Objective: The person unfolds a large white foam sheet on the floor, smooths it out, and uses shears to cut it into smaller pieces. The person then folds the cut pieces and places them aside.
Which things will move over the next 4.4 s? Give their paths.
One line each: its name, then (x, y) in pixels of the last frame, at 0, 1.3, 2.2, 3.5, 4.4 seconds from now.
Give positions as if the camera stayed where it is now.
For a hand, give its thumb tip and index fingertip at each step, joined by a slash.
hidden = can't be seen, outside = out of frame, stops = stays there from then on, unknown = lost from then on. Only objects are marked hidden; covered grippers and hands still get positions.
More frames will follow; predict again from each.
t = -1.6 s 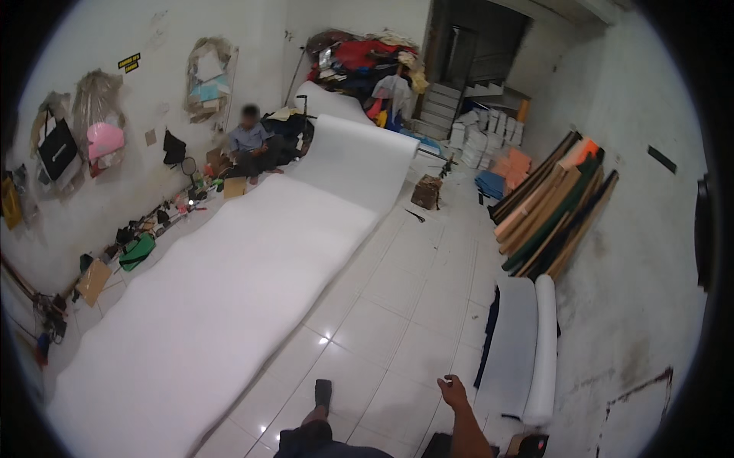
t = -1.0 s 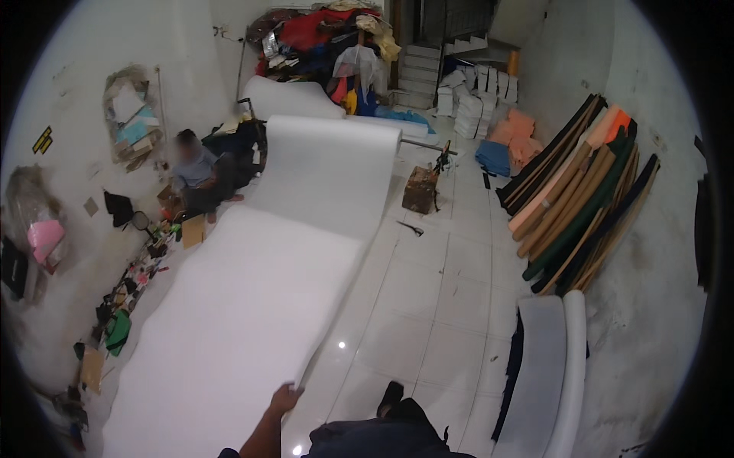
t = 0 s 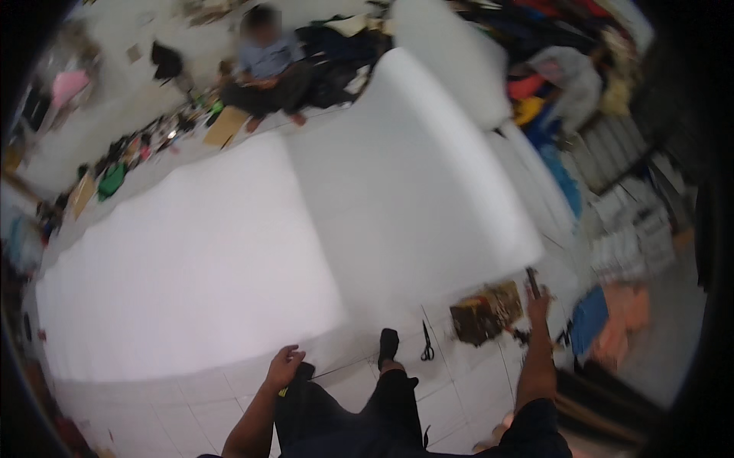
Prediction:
long white foam sheet: (183, 269) (183, 269) (197, 329) (227, 312) (241, 292)
white foam roll with loose end: (430, 195) (430, 195) (374, 198) (404, 218) (392, 272)
left hand: (289, 357)/(281, 352) (258, 363)/(263, 369) (215, 323)/(201, 327) (252, 333)/(255, 342) (247, 342)/(249, 349)
right hand: (507, 287)/(522, 285) (373, 310)/(377, 322) (381, 244)/(376, 238) (378, 277)/(378, 274) (363, 311)/(369, 320)

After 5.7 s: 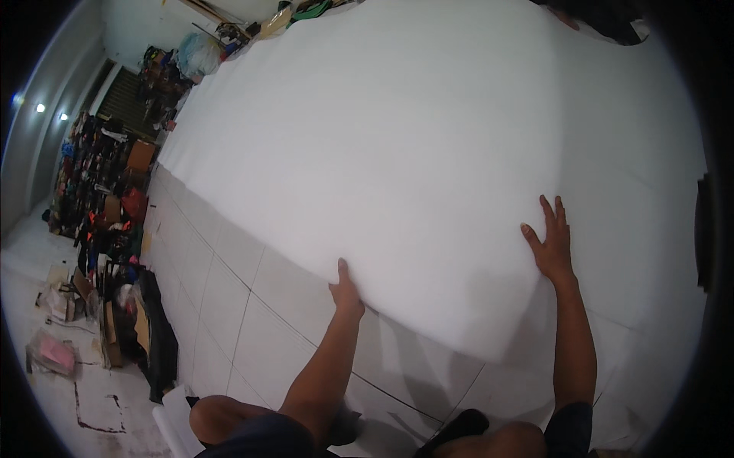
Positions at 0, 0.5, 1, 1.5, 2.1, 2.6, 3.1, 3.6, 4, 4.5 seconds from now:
black shears: hidden hidden outside outside (509, 421) (489, 408) (483, 379) (507, 348) (515, 358) (542, 293)
long white foam sheet: (356, 149) (383, 122) stops
left hand: (343, 261)/(344, 268) (442, 337)/(446, 293) (451, 342)/(466, 304) (458, 344)/(465, 304) (484, 323)/(485, 283) (487, 329)/(484, 282) unknown
right hand: (525, 228)/(545, 198) (523, 223)/(543, 194) (546, 417)/(561, 415) outside (480, 453)/(485, 447) (465, 433)/(471, 422) (453, 392)/(459, 396) (480, 361)/(478, 372) (500, 361)/(485, 376) (523, 280)/(513, 310)

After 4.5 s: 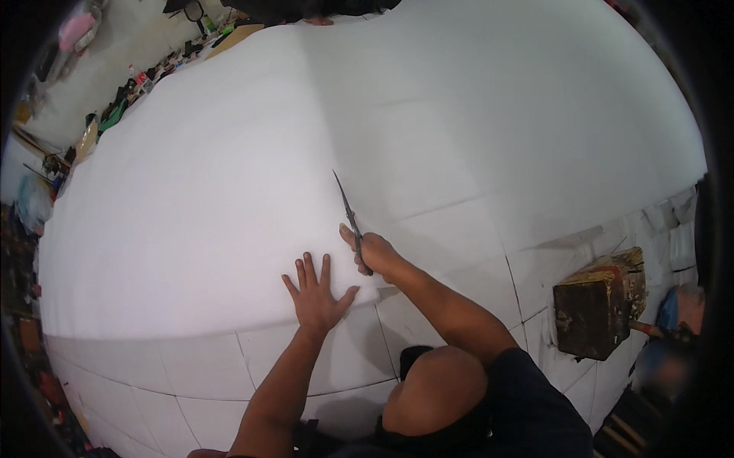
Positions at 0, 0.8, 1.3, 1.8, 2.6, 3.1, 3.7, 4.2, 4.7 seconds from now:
black shears: (352, 220) (335, 166) (331, 141) (329, 121) (323, 100) (314, 78) (317, 92) (312, 74) (310, 62)
left hand: (354, 288)/(323, 256) (355, 290)/(324, 258) (356, 292)/(325, 260) (355, 295)/(325, 264) (323, 171)/(297, 156) (328, 190)/(302, 176) (330, 200)/(303, 188) (327, 210)/(301, 193) (291, 116)/(269, 109)
right hand: (342, 227)/(356, 254) (323, 171)/(339, 198) (318, 143)/(335, 167) (317, 126)/(330, 146) (316, 113)/(327, 135) (311, 93)/(320, 116) (311, 119)/(323, 135) (305, 97)/(316, 113) (307, 77)/(313, 98)

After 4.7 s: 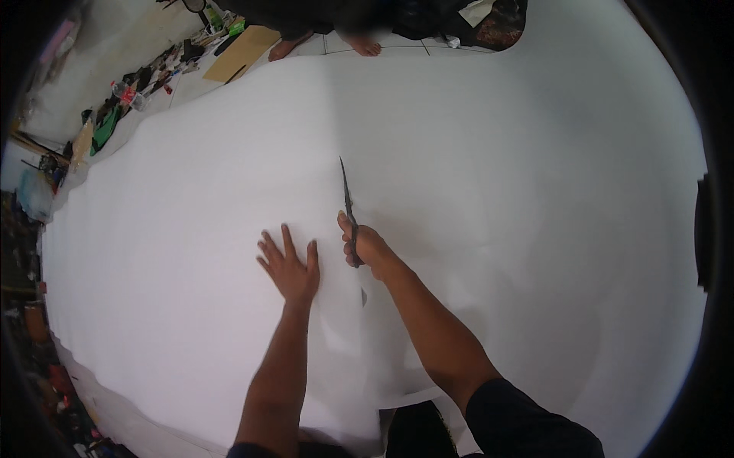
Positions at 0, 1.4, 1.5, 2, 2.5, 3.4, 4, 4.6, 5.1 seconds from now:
black shears: (349, 211) (342, 65) (347, 72) (461, 335) (477, 440) hidden hidden hidden hidden
long white foam sheet: (195, 252) (195, 252) (195, 252) (195, 252) (195, 252) (209, 381) (218, 375) (187, 345) (180, 340)
left hand: (315, 252)/(287, 234) (329, 256)/(300, 236) (327, 255)/(298, 234) (302, 243)/(280, 226) (240, 402)/(225, 394) (271, 412)/(285, 406) (275, 416)/(289, 418) (287, 405)/(295, 411) (287, 406)/(295, 409)
right hand: (341, 210)/(347, 241) (328, 76)/(340, 91) (335, 88)/(349, 102) (445, 365)/(457, 358) (466, 452)/(473, 444) (361, 416)/(377, 392) (403, 386)/(410, 366) (373, 368)/(392, 356) (375, 374)/(400, 355)

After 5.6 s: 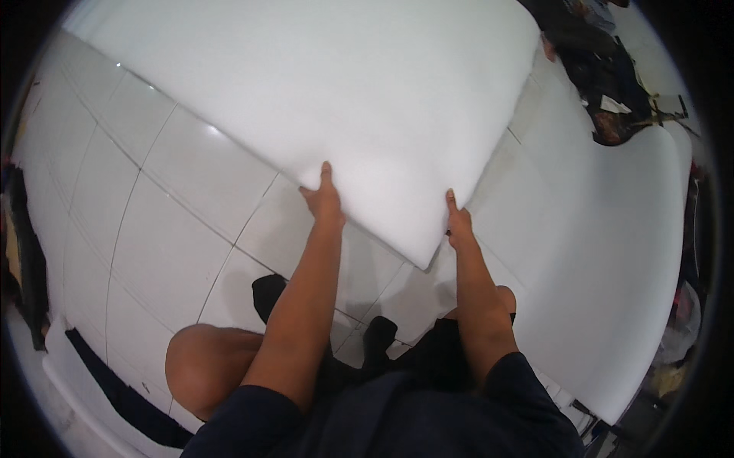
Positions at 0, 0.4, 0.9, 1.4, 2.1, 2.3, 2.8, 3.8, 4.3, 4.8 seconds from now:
long white foam sheet: (321, 74) (307, 54) (332, 32) (267, 53) stops
white foam roll with loose end: (602, 252) (602, 252) (611, 260) (601, 248) (695, 185) hidden hidden hidden hidden hidden
left hand: (327, 162)/(307, 178) (315, 160)/(294, 178) (317, 165)/(308, 177) (284, 177)/(254, 195) (127, 409)/(131, 406) (60, 352)/(67, 343) unknown
right hand: (448, 189)/(448, 203) (440, 182)/(435, 202) (456, 203)/(475, 211) (546, 222)/(531, 227) (682, 166)/(655, 184) unknown

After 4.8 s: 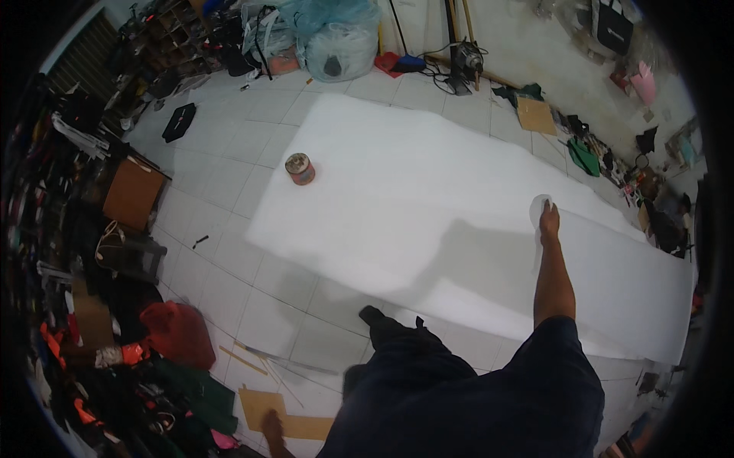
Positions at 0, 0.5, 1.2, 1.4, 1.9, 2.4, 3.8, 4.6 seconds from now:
white foam roll with loose end: (614, 286) (532, 242) (407, 133) (369, 101) (316, 82) (307, 157) (333, 180) (318, 146)
left hand: (270, 409)/(277, 413) (195, 300)/(198, 305) (201, 166)/(204, 169) (211, 136)/(216, 138) (229, 115)/(236, 118) (301, 132)/(312, 150) (319, 137)/(327, 134) (321, 80)/(329, 76)
right hand: (546, 200)/(550, 202) (431, 149)/(445, 153) (324, 129)/(337, 132) (292, 110)/(304, 110) (254, 112)/(262, 107) (275, 176)/(278, 176) (268, 245)/(268, 247) (264, 251)/(268, 257)

